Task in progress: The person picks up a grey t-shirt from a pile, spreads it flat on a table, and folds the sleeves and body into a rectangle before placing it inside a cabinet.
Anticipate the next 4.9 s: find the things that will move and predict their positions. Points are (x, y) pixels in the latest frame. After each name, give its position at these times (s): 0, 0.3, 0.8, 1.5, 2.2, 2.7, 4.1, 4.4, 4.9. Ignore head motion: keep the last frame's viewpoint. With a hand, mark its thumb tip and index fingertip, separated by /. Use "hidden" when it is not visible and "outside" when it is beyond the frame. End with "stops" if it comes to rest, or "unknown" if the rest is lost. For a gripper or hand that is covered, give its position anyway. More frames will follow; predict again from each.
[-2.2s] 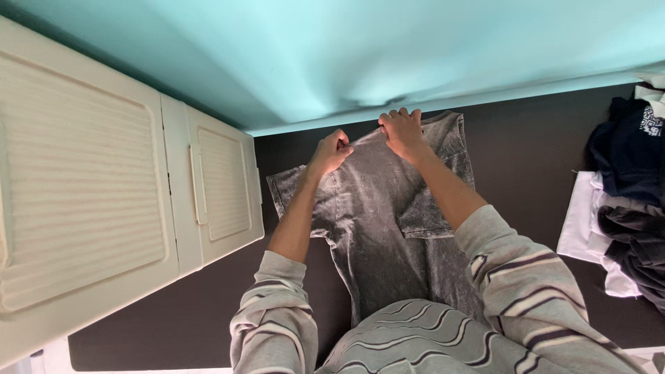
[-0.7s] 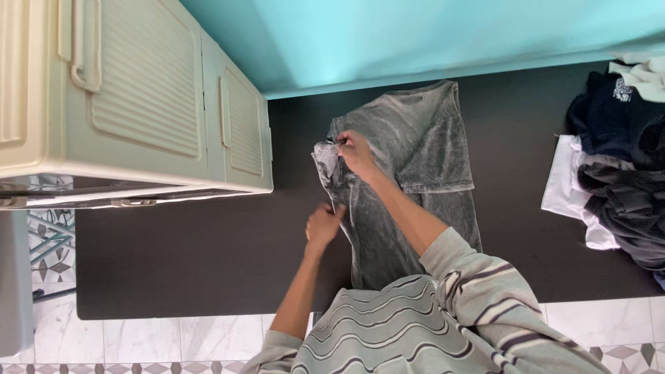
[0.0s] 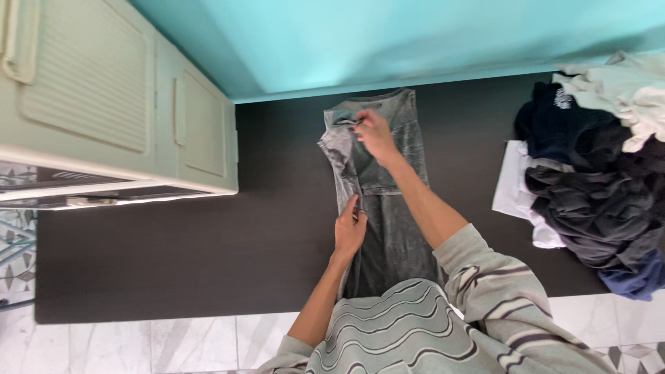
grey t-shirt: (382, 192) (384, 196) (381, 197) (373, 188) (373, 194) (374, 190) (371, 196) (369, 194) (373, 191)
left hand: (361, 212)/(355, 194) (392, 222)/(385, 203) (368, 264)/(359, 251) (374, 277)/(362, 270) (355, 282)/(344, 280) (345, 281)/(342, 279) (364, 176)/(353, 167) (372, 159)/(351, 153) (405, 183)/(402, 182)
right hand: (356, 126)/(356, 120) (398, 136)/(405, 123) (408, 195)/(410, 182) (387, 264)/(382, 262) (376, 274)/(386, 256) (397, 277)/(394, 273) (419, 237)/(416, 236) (419, 223)/(414, 223) (416, 163)/(419, 157)

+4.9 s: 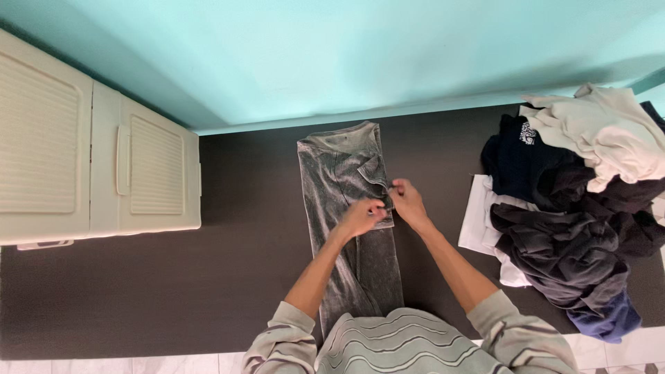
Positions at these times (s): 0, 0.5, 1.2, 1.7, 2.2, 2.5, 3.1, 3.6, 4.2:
grey t-shirt: (348, 218) (355, 224) (361, 224) (360, 225) (359, 223) (359, 222) (359, 216) (359, 219) (353, 222)
left hand: (379, 211)/(377, 210) (337, 173)/(337, 154) (304, 161)/(312, 146) (308, 141)/(305, 138) (319, 168)/(320, 153) (310, 158)/(319, 145) (313, 151)/(315, 143) (313, 162)/(313, 142) (342, 186)/(328, 167)
right hand: (391, 190)/(396, 183) (384, 180)/(384, 173) (405, 171)/(405, 154) (397, 168)/(399, 162) (397, 168)/(403, 162) (394, 169)/(398, 167) (330, 233)/(329, 227) (329, 249)/(324, 236) (353, 231)/(356, 207)

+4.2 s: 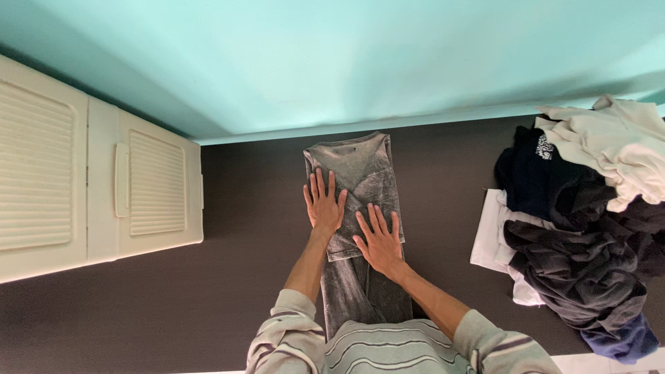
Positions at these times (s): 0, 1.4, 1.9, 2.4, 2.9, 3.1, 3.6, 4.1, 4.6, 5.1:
left hand: (345, 192)/(331, 173) (358, 275)/(347, 268) (355, 288)/(351, 289) (352, 277)/(347, 276) (348, 282)/(346, 278) (352, 285)/(350, 284) (336, 259)/(328, 254) (333, 258)/(323, 255) (318, 231)/(312, 228) (317, 227)/(312, 228)
right hand: (355, 238)/(359, 213) (374, 271)/(376, 252) (373, 309)/(374, 293) (358, 304)/(365, 289) (372, 255)/(376, 248) (364, 240)/(368, 238) (366, 239)/(368, 244) (364, 234)/(373, 235) (367, 227)/(370, 225) (367, 236)/(372, 235)

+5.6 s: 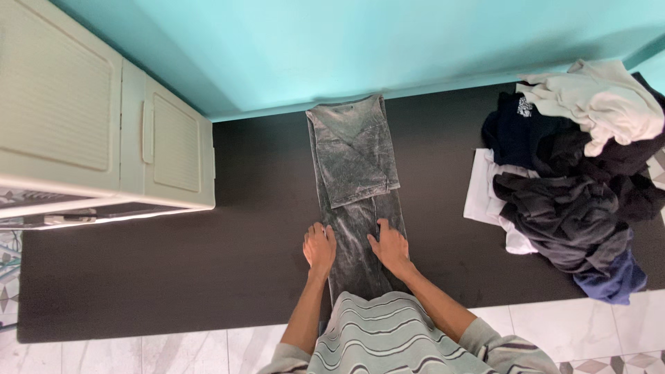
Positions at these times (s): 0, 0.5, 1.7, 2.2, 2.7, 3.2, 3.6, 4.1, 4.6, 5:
left hand: (330, 227)/(324, 231) (331, 256)/(324, 259) (331, 294)/(327, 295) (334, 302)/(331, 300) (340, 307)/(340, 306) (335, 310)/(327, 300) (326, 272)/(334, 277) (328, 268)/(319, 262) (329, 276)/(327, 273) (326, 288)/(324, 287)
right hand: (370, 235)/(380, 220) (381, 250)/(390, 237) (384, 296)/(388, 288) (391, 301)/(399, 297) (399, 301)/(413, 294) (405, 298)/(409, 296) (411, 272)/(406, 270) (411, 262)/(416, 255) (409, 271)/(410, 269) (411, 290)/(415, 278)

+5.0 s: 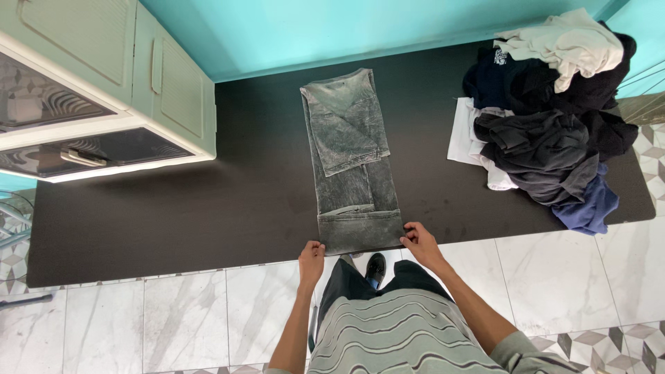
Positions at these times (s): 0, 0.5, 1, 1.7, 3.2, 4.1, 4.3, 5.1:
grey t-shirt: (351, 162) (353, 164) (349, 156) (350, 155) (350, 154) (347, 160) (351, 173) (347, 183)
left hand: (322, 244)/(320, 245) (333, 264)/(334, 246) (325, 234)/(322, 225) (322, 203)/(316, 200) (355, 194)/(348, 176) (326, 201)/(321, 208) (328, 215)/(320, 220) (323, 201)/(321, 196)
right hand: (402, 239)/(406, 230) (403, 254)/(400, 235) (400, 224)/(402, 215) (398, 197)/(403, 196) (358, 192)/(351, 175) (386, 192)/(398, 176) (393, 204)/(404, 186) (381, 185)/(379, 182)

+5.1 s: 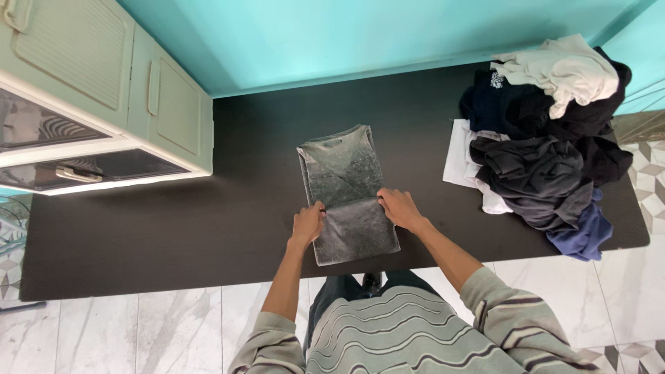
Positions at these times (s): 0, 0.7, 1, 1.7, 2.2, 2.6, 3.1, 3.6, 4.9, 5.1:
left hand: (323, 215)/(322, 210) (351, 234)/(340, 214) (337, 236)/(323, 218) (347, 259)/(347, 252) (340, 239)/(337, 234) (333, 210)/(334, 209) (329, 210)/(326, 203) (321, 197)/(314, 203) (338, 193)/(322, 180) (329, 195)/(308, 186)
right hand: (381, 201)/(380, 197) (364, 233)/(361, 212) (383, 226)/(385, 205) (388, 257)/(384, 245) (398, 249)/(395, 224) (391, 212)/(391, 211) (384, 194)/(385, 183) (380, 186)/(390, 165) (360, 186)/(361, 168) (378, 181)/(380, 164)

